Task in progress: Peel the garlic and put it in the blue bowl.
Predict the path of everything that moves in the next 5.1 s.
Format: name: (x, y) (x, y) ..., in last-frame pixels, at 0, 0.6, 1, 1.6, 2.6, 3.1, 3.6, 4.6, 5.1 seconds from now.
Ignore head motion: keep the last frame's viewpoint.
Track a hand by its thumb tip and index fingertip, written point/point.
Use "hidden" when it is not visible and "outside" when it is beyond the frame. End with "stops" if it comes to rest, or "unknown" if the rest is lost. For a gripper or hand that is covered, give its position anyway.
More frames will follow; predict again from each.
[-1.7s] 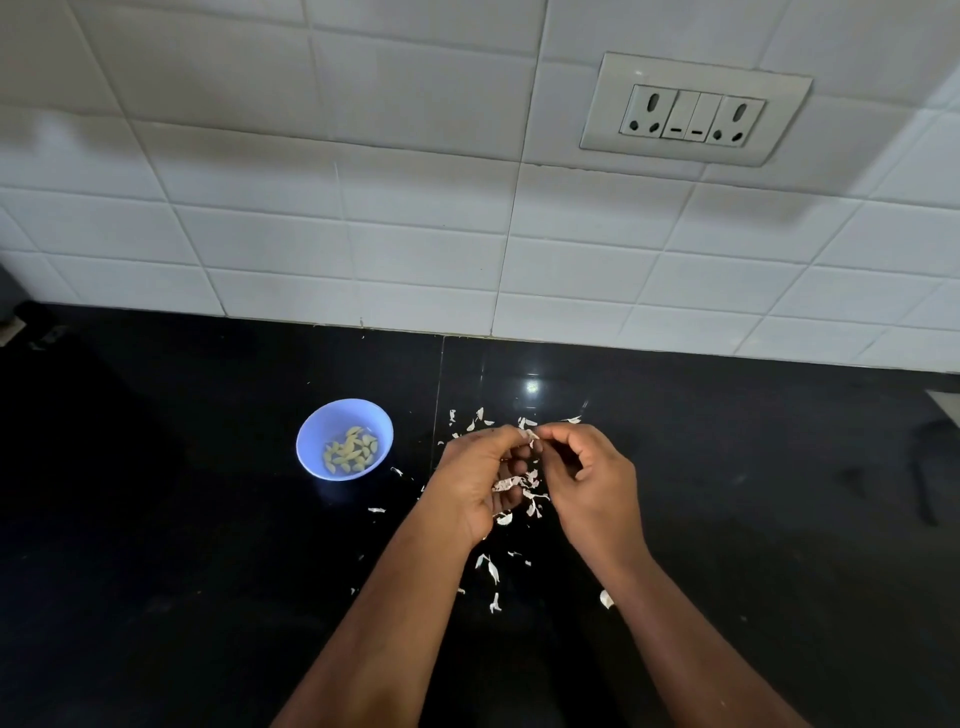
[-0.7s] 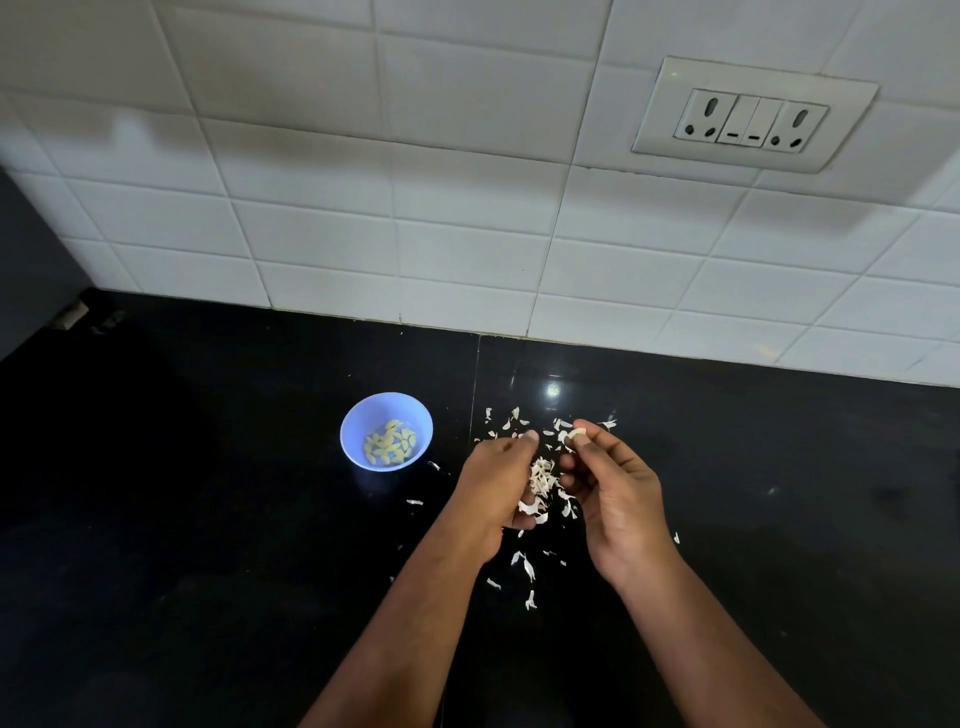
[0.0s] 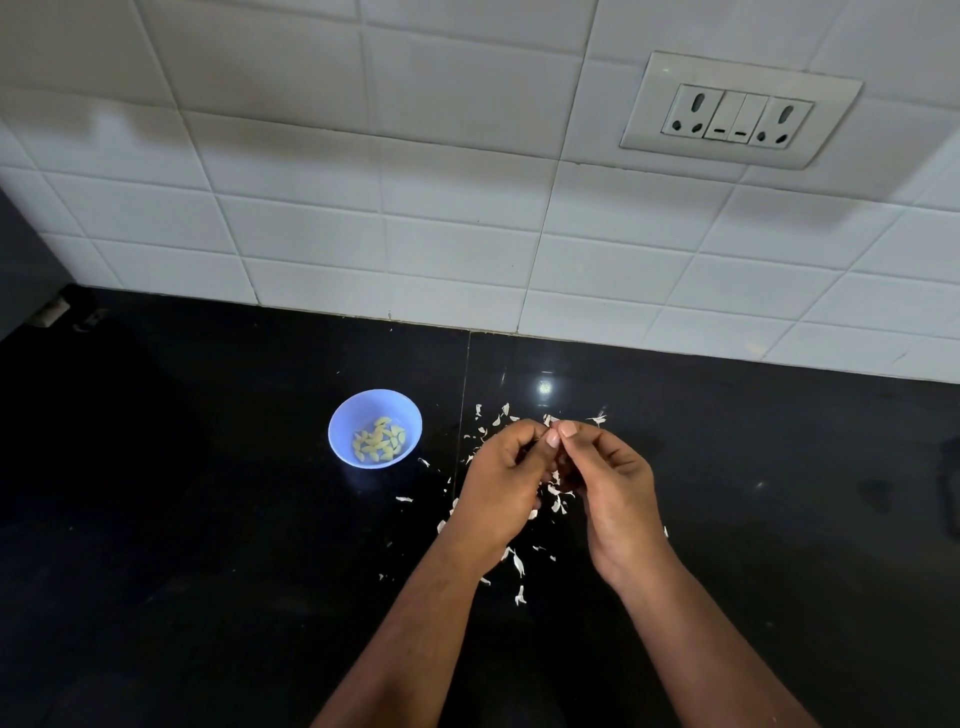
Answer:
small garlic clove: (558, 431) (555, 428) (529, 423) (538, 433) (556, 430) (546, 436) (513, 429) (538, 445) (546, 449)
left hand: (556, 430)/(559, 459) (548, 428)/(561, 449) (523, 424)/(545, 446) (524, 433)/(541, 450) (556, 441)/(551, 432) (535, 435)/(545, 439) (499, 425)/(518, 452) (519, 458)/(509, 471) (508, 457)/(524, 454)
right hand: (568, 431)/(553, 433) (551, 429)/(543, 436) (559, 422)/(560, 416) (538, 430)/(530, 430) (566, 434)/(555, 421) (553, 437)/(541, 430) (556, 435)/(564, 444) (541, 453)/(542, 435) (550, 454)/(542, 438)

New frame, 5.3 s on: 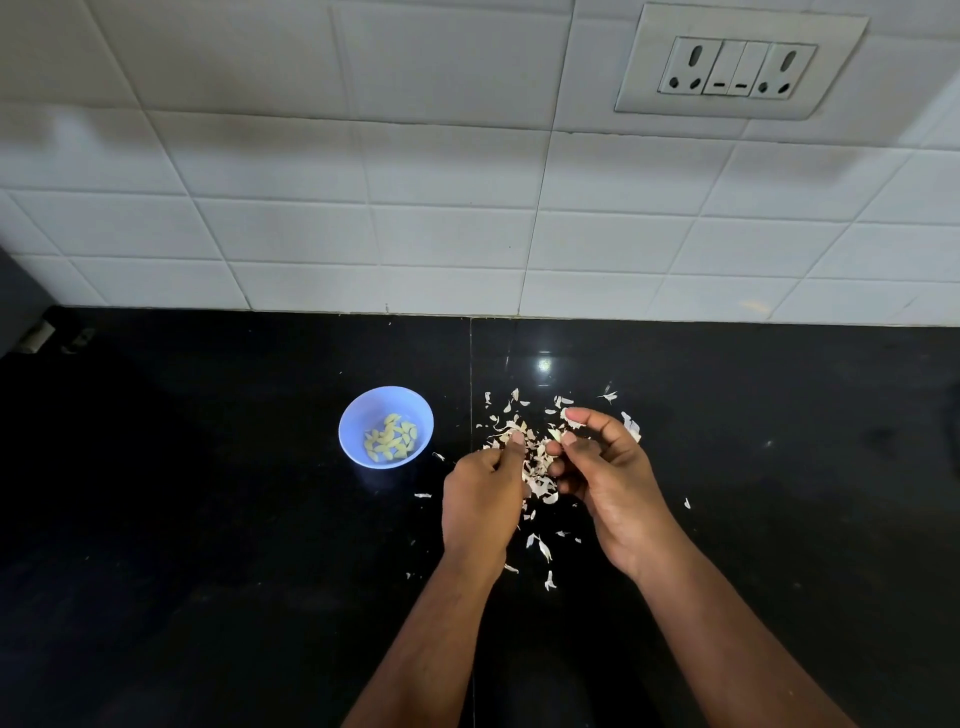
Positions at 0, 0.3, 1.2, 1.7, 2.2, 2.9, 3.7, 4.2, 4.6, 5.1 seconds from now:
small garlic clove: (567, 437) (543, 442) hidden hidden hidden hidden hidden hidden hidden hidden
plump garlic clove: (659, 571) (659, 571) (659, 571) (659, 571) (659, 571) (648, 502) (610, 457) (578, 455) (580, 460) (565, 479)
left hand: (519, 431)/(529, 474) (537, 434)/(551, 440) (390, 418)/(402, 422) (527, 463)/(541, 452) (603, 484)/(598, 484) (665, 506)/(646, 515) (612, 469)/(613, 459) (571, 459)/(573, 467) (576, 466)/(576, 472) (551, 475)/(556, 477)
right hand: (564, 440)/(558, 417) (553, 443)/(538, 436) (526, 431)/(530, 439) (586, 444)/(574, 433) (646, 464)/(633, 452) (660, 498)/(645, 502) (617, 462)/(607, 448) (578, 454)/(563, 469) (583, 459)/(566, 474) (574, 478)/(552, 482)

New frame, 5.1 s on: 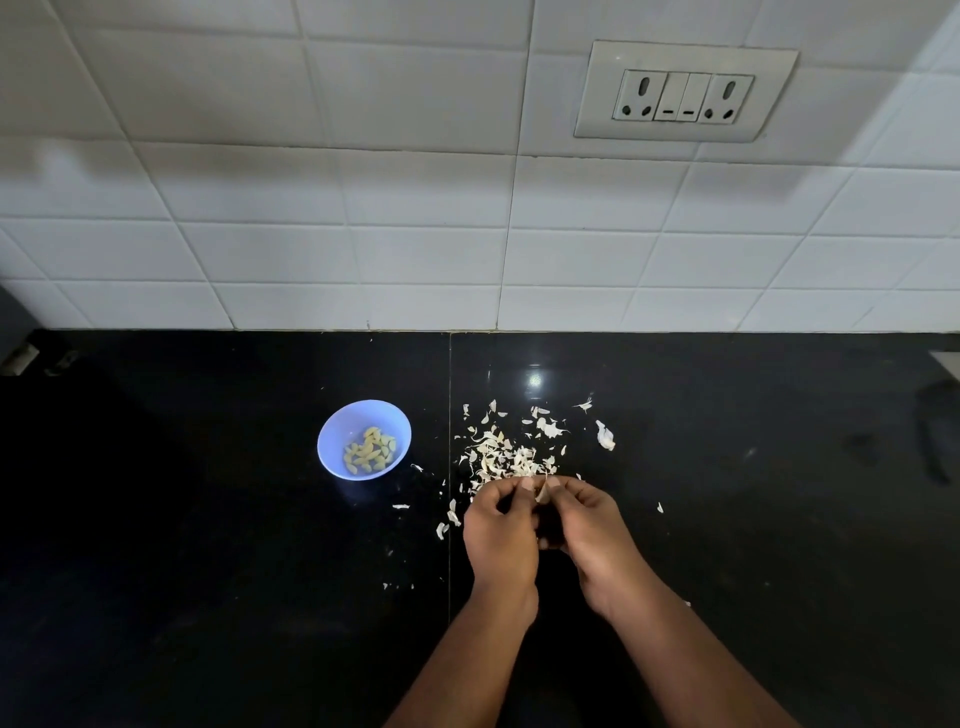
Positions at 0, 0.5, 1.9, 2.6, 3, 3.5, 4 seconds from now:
plump garlic clove: (540, 486) (539, 481) (550, 452) (558, 454) (550, 460) (539, 467) (533, 466)
left hand: (525, 482)/(530, 484) (538, 481)/(531, 485) (546, 442)/(547, 449) (551, 446)/(551, 451) (545, 444)/(550, 454) (529, 448)/(541, 471) (519, 447)/(535, 474)
right hand: (547, 485)/(526, 489) (576, 473)/(566, 477) (561, 452)/(548, 447) (566, 459)/(555, 456) (549, 469)/(542, 469) (548, 475)/(542, 467) (542, 479)/(540, 457)

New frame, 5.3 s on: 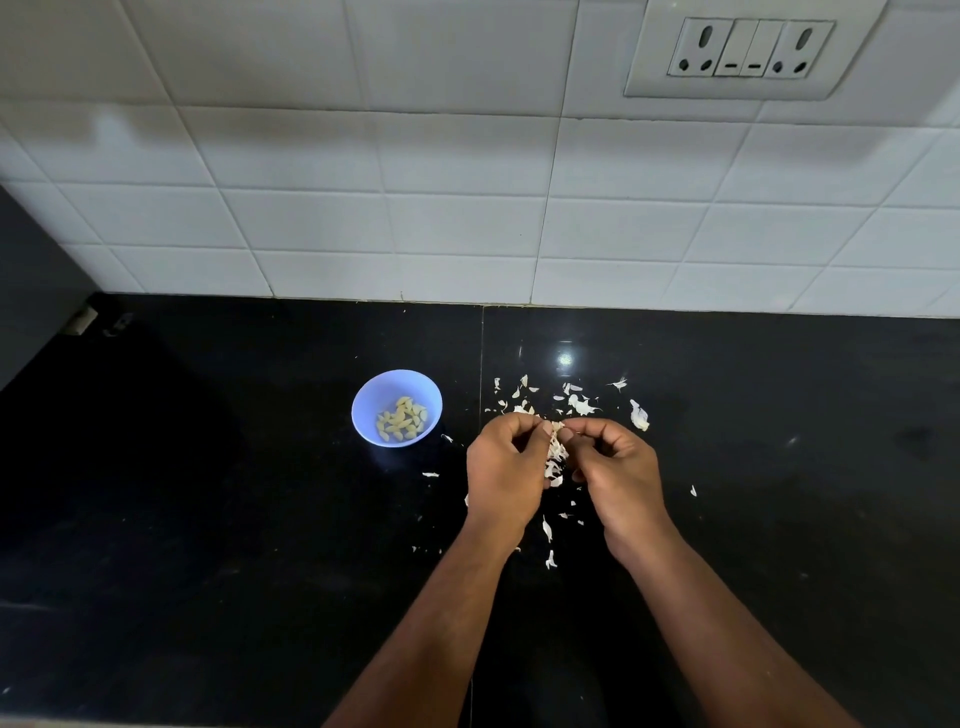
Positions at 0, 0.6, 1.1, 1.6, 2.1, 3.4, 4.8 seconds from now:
plump garlic clove: (554, 428) (549, 428) (549, 420) (544, 426) (502, 411) (540, 429) (555, 419)
left hand: (544, 424)/(550, 431) (539, 420)/(545, 428) (532, 418)/(542, 426) (534, 423)/(538, 420) (498, 417)/(506, 414) (535, 427)/(544, 430) (542, 417)/(552, 426)
right hand: (566, 434)/(562, 425) (558, 433)/(553, 415) (558, 426)/(555, 414) (545, 423)/(539, 428) (559, 425)/(554, 424) (546, 429)/(540, 423) (566, 414)/(563, 403)

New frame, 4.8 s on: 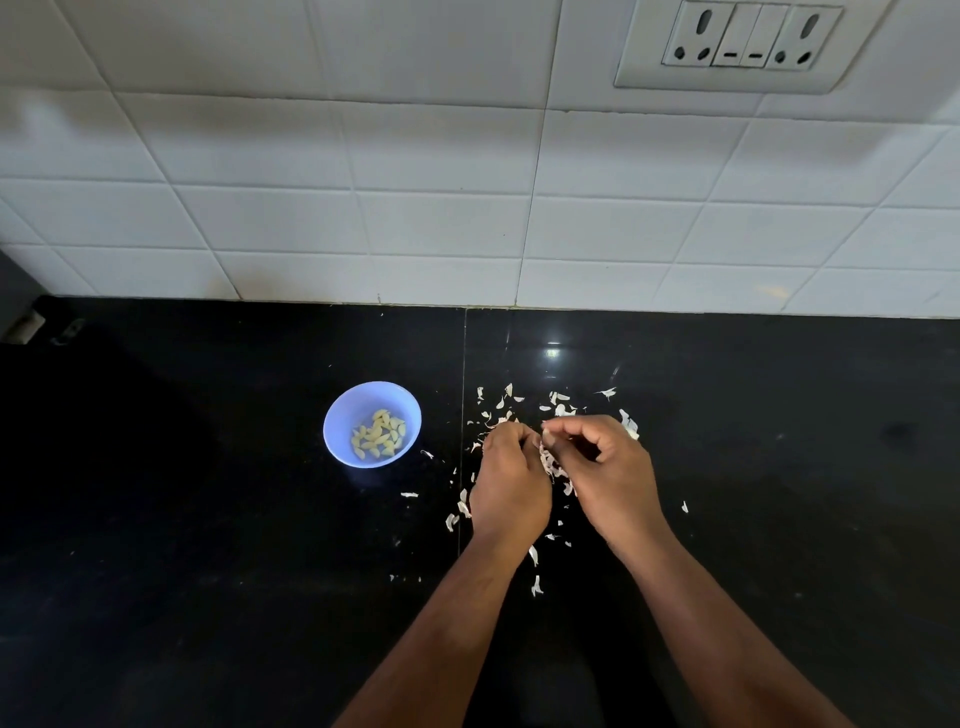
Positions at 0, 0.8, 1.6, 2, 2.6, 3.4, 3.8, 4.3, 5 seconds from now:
plump garlic clove: (542, 438) (556, 423) (550, 442) (555, 444) (546, 441) (542, 437) (570, 420) (567, 418) (558, 424)
left hand: (527, 435)/(538, 445) (552, 429)/(554, 429) (542, 441)/(541, 440) (542, 445)/(551, 446) (538, 444)/(542, 440) (540, 445)/(550, 443) (524, 448)/(537, 460) (540, 447)/(533, 433) (555, 429)/(567, 431)
right hand: (552, 433)/(550, 422) (566, 423)/(568, 418) (563, 443)/(557, 446) (568, 445)/(567, 454) (567, 446)/(567, 426) (551, 438)/(541, 431) (576, 424)/(564, 421) (571, 421)/(569, 420) (562, 429)/(558, 424)

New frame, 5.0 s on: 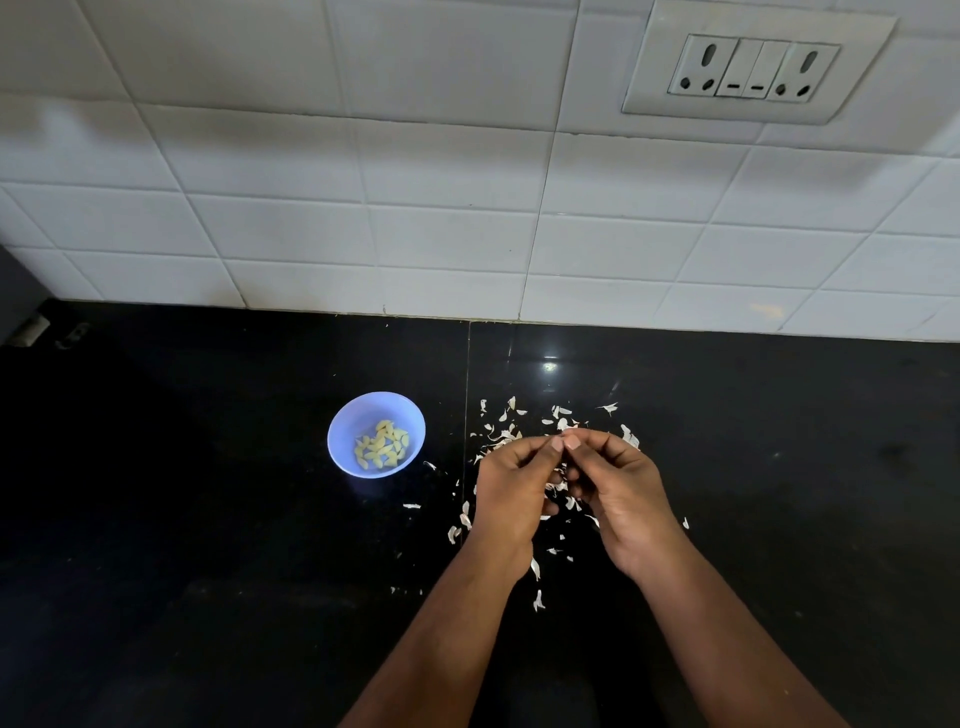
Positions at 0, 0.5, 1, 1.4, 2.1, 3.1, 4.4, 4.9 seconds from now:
plump garlic clove: (562, 438) (530, 443) (545, 446) (547, 444) (543, 450) (486, 464) hidden hidden
slender garlic clove: hidden hidden hidden hidden hidden (539, 519) (539, 519) (616, 503)
left hand: (560, 443)/(572, 445) (531, 450)/(531, 448) (546, 452)/(541, 450) (540, 444)/(543, 459) (538, 445)/(556, 465) (480, 467)/(494, 471) (583, 513)/(573, 483) (601, 496)/(595, 499)
right hand: (566, 443)/(563, 438) (561, 450)/(555, 438) (554, 448)/(547, 444) (554, 454)/(539, 445) (550, 456)/(537, 451) (510, 469)/(504, 457) (611, 459)/(603, 445) (602, 510)/(611, 512)

